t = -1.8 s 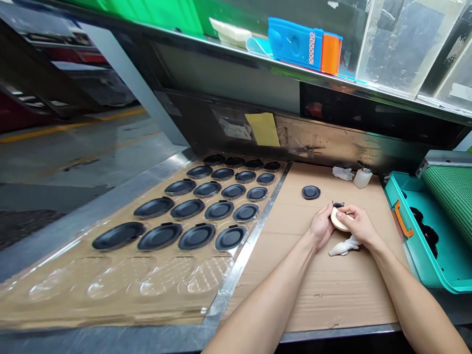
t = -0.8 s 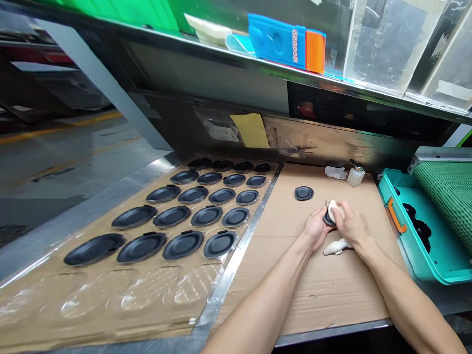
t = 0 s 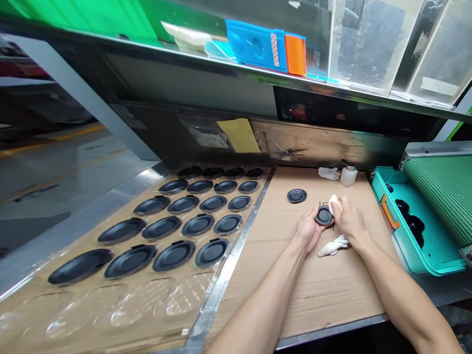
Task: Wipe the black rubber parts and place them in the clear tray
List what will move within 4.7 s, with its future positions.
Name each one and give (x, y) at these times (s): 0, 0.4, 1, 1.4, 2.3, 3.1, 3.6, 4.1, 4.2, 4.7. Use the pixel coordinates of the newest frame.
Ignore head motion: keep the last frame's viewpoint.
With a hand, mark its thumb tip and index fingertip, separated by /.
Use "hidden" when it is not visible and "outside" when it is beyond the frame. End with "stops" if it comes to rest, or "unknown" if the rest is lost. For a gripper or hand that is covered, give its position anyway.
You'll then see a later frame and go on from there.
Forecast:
black round rubber part: (324, 215) (311, 212) (308, 212) (316, 220) (324, 228) (326, 231) (328, 232) (331, 234) (331, 232) (325, 229)
white half-round sponge: (333, 204) (355, 211) stops
trimming knife wrapped in white cloth: (333, 246) (332, 252) (340, 216) (338, 220) (334, 221) (335, 225) (335, 224) (335, 226) (335, 224) (339, 223)
left hand: (317, 208)/(326, 208) (302, 201)/(314, 199) (302, 200)/(316, 201) (308, 206)/(328, 217) (320, 205)/(330, 235) (324, 210)/(331, 239) (328, 211)/(332, 241) (329, 212)/(333, 241) (329, 212)/(333, 241) (319, 210)/(331, 226)
right hand: (334, 208)/(338, 205) (325, 244)/(324, 240) (335, 210)/(334, 214) (335, 214)/(332, 216) (330, 220)/(329, 222) (332, 224)/(331, 227) (332, 224)/(330, 226) (333, 224)/(331, 228) (333, 224)/(331, 228) (334, 221)/(332, 225)

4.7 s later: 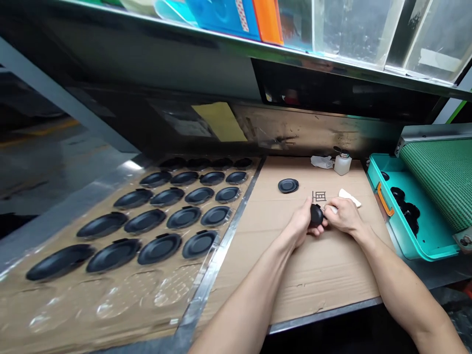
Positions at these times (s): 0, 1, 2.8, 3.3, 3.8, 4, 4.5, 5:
black round rubber part: (316, 215) (306, 199) (274, 238) stops
black round rubber part: hidden hidden (471, 167) (471, 167) (380, 169) (310, 189) (315, 199) (316, 196)
white half-round sponge: (350, 198) (350, 198) (350, 198) (350, 198) (350, 198) (350, 198) (342, 189) (315, 201)
trimming knife wrapped in white cloth: (333, 209) (326, 211) hidden hidden hidden hidden (349, 221) (349, 221)
left hand: (311, 196)/(324, 213) (319, 202)/(300, 179) (320, 220)/(316, 206) outside (411, 173)/(398, 158) (325, 188)/(317, 181) (311, 195)/(318, 191) (307, 188)/(319, 190)
right hand: (328, 207)/(326, 211) (327, 210)/(325, 215) (321, 215)/(320, 215) unknown

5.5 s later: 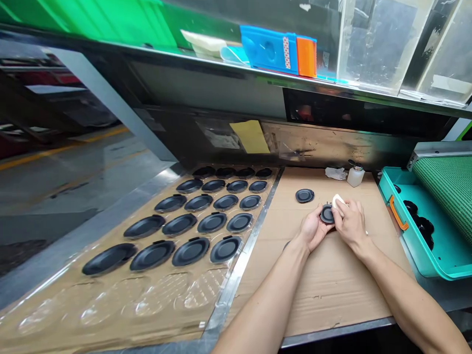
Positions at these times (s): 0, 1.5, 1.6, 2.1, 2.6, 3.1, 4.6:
black round rubber part: (328, 214) (326, 219) (324, 219) (323, 217) (320, 211) (326, 222) (333, 232)
white half-round sponge: (337, 203) (335, 208) (332, 211) (354, 201) (365, 211) stops
trimming knife wrapped in white cloth: (367, 234) (367, 234) (367, 234) (367, 234) (345, 229) (343, 216) hidden
left hand: (322, 206)/(331, 206) (323, 208)/(333, 209) (323, 208)/(334, 208) (318, 206)/(330, 206) (313, 201)/(324, 201) (319, 203)/(338, 215) (335, 210)/(341, 236)
right hand: (332, 217)/(331, 208) (331, 221)/(328, 212) (330, 221)/(328, 212) (352, 207)/(349, 204) (340, 231)/(346, 233) (342, 215)/(339, 218) (338, 226)/(340, 230)

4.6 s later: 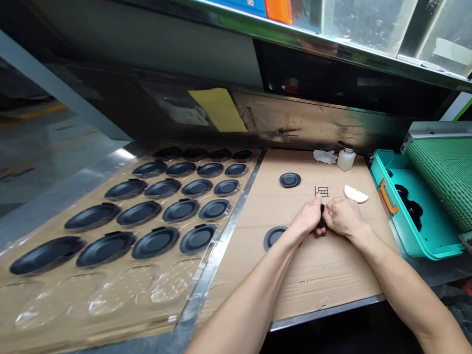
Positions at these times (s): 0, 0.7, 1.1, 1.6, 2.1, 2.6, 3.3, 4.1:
black round rubber part: (322, 215) (323, 216) (323, 218) (324, 217) (317, 204) stops
left hand: (324, 193)/(331, 219) (325, 194)/(329, 220) (325, 193)/(330, 219) (326, 193)/(331, 219) (311, 194)/(328, 198) (309, 192)/(328, 196) stops
right hand: (327, 209)/(329, 214) (327, 209)/(330, 215) (326, 207)/(330, 214) (327, 209)/(331, 215) (337, 195)/(334, 200) (333, 197)/(331, 201) (335, 198)/(332, 200) (335, 194)/(330, 192)

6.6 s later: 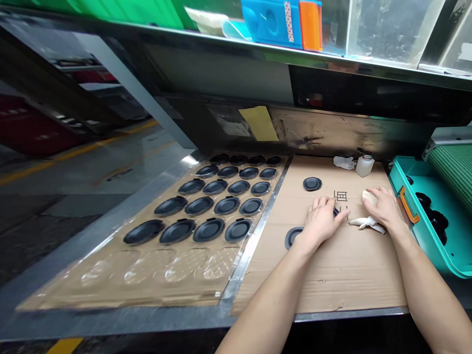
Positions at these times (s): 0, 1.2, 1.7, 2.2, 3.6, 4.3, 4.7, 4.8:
black round rubber part: (335, 211) (308, 182) stops
black round rubber part: hidden outside outside outside (329, 204) (337, 201) (333, 203) (336, 199)
white half-round sponge: (368, 197) (376, 197) hidden hidden (332, 197) (331, 205) (339, 195) (331, 204)
left hand: (344, 211)/(337, 202) (313, 189)/(312, 177) outside outside (331, 193)/(341, 192) stops

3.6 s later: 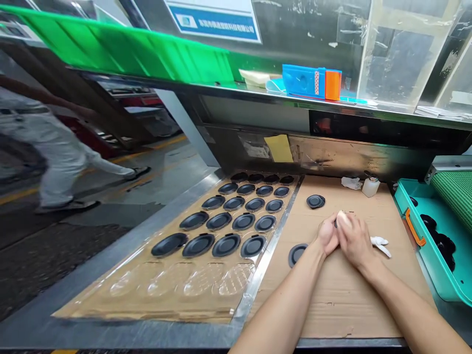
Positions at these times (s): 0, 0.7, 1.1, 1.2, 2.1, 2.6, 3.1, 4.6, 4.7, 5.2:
black round rubber part: (336, 222) (344, 220) (340, 222) (343, 218) (343, 223) (346, 223) (336, 220) (352, 237) stops
white half-round sponge: (341, 217) (340, 224) (347, 214) (340, 223) (351, 223) (360, 209) (384, 219) stops
trimming knife wrapped in white cloth: (379, 244) (379, 244) (379, 244) (379, 244) hidden hidden (368, 237) (360, 229) (361, 229) (363, 232)
left hand: (339, 212)/(348, 211) (338, 212)/(348, 211) (337, 213)/(347, 212) (338, 213)/(348, 212) (336, 211)/(348, 212) (340, 213)/(351, 213) (329, 214)/(338, 213) (355, 215)/(360, 236) (356, 216)/(360, 237) (358, 219)/(360, 242)
right hand: (342, 223)/(339, 212) (342, 225)/(338, 215) (342, 229)/(337, 221) (343, 227)/(339, 220) (348, 232)/(345, 234) (360, 218)/(357, 214) (361, 235)/(362, 237) (358, 229)/(359, 236) stops

